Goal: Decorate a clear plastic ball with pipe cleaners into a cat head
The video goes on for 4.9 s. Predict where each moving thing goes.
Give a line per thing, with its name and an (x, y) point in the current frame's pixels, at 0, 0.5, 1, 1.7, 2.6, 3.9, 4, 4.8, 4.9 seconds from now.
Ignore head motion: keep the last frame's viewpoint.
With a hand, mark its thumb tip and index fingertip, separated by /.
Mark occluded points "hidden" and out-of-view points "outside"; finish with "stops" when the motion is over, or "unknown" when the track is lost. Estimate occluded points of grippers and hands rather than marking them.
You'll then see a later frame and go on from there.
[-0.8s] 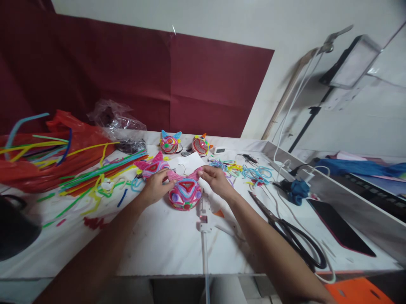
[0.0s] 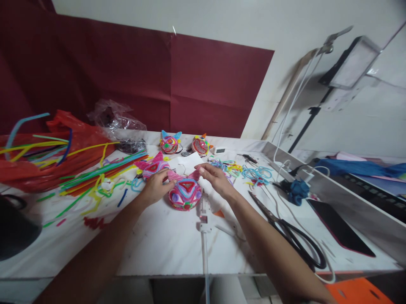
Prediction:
white hot glue gun: (206, 215) (206, 215) (206, 215) (206, 215) (209, 215) (203, 199) (203, 199) stops
right hand: (197, 168)/(195, 171) (205, 161)/(195, 168) (208, 160)/(198, 167) (215, 194)/(210, 189) (226, 228)/(214, 215) (215, 218)/(205, 209) (216, 219)/(205, 210) (213, 212)/(209, 213) (212, 211)/(208, 213)

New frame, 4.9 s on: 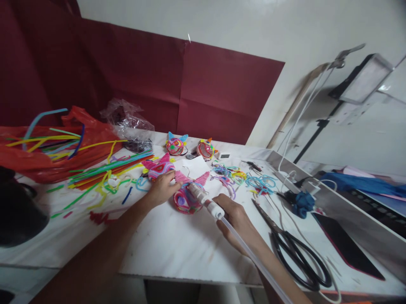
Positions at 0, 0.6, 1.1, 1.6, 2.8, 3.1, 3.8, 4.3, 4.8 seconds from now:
white hot glue gun: (206, 201) (201, 203) (202, 203) (202, 202) (201, 204) (197, 205) (204, 202) (198, 206) (213, 214)
right hand: (217, 216)/(213, 217) (216, 219)/(209, 218) (216, 218)/(208, 217) (217, 219)/(207, 216) (217, 223)/(207, 219) (213, 223)/(198, 214) (218, 219)/(210, 216) (214, 226)/(202, 220) (231, 229)/(216, 210)

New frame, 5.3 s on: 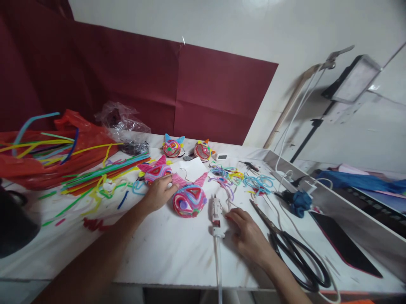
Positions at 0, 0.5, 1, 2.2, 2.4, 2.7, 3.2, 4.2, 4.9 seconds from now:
left hand: (176, 183)/(168, 190) (175, 184)/(168, 190) (178, 181)/(171, 190) (177, 184)/(175, 186) (175, 184)/(174, 186) (175, 185)/(173, 187) (176, 185)/(174, 188) (178, 184)/(171, 188) (177, 184)/(169, 188)
right hand: (238, 237)/(222, 219) (199, 193)/(205, 183) (194, 195)/(201, 183) (195, 195)/(202, 182) (194, 196)/(202, 182) (194, 196)/(202, 182) (194, 196)/(200, 182) (208, 192)/(199, 184) (206, 194)/(196, 186)

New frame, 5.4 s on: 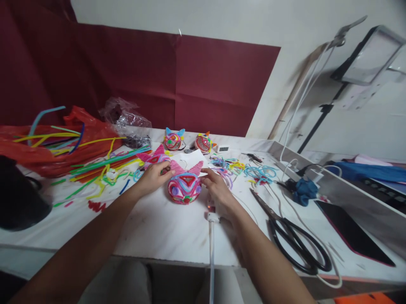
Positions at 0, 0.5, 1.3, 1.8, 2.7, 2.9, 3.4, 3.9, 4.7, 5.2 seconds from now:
left hand: (174, 171)/(166, 175) (174, 172)/(167, 176) (175, 173)/(162, 177) (176, 173)/(162, 178) (175, 172)/(162, 177) (175, 172)/(162, 177) (175, 173)/(163, 177) (176, 176)/(171, 173) (177, 186)/(173, 168) (176, 188)/(174, 162)
right hand: (202, 180)/(196, 171) (203, 181)/(198, 171) (201, 182)/(193, 182) (196, 182)/(193, 185) (191, 182)/(193, 184) (191, 183)/(194, 185) (190, 182)/(193, 185) (191, 182)/(194, 185) (190, 181)/(194, 185) (197, 174)/(197, 185)

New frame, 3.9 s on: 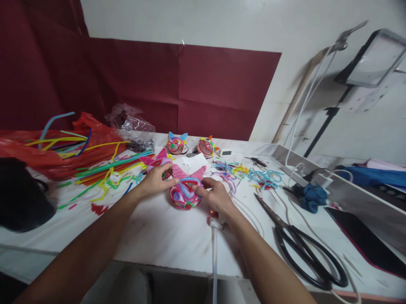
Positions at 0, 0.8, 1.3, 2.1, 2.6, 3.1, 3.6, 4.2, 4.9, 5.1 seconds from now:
pink pipe-cleaner cat head ball: (186, 192) (186, 192) (187, 191) (187, 191) (187, 191) (187, 190) (187, 189) (187, 189) (183, 180) (182, 178)
left hand: (178, 179)/(173, 176) (179, 190)/(175, 171) (178, 191)/(176, 165) (176, 191)/(179, 169) (176, 206)/(184, 181) (179, 207)/(186, 181) (179, 207)/(184, 182) (179, 204)/(184, 180) (178, 196)/(180, 172) (177, 193)/(179, 169)
right hand: (193, 186)/(196, 189) (193, 185)/(196, 189) (199, 177)/(199, 189) (202, 174)/(198, 185) (202, 175)/(199, 186) (201, 175)/(198, 184) (202, 175)/(197, 184) (203, 174)/(198, 184) (213, 167)/(205, 171) (219, 165)/(209, 171)

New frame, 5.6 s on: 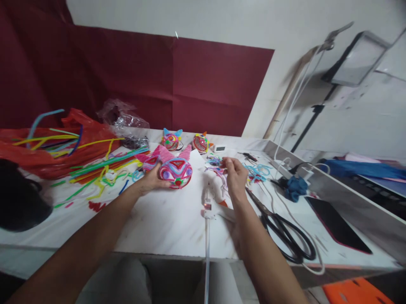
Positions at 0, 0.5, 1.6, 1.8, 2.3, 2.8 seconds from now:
right hand: (227, 157)/(221, 160) (274, 151)/(269, 156) (260, 185)/(250, 183) (265, 183)/(255, 181) (262, 182)/(253, 180) (254, 179)/(250, 182)

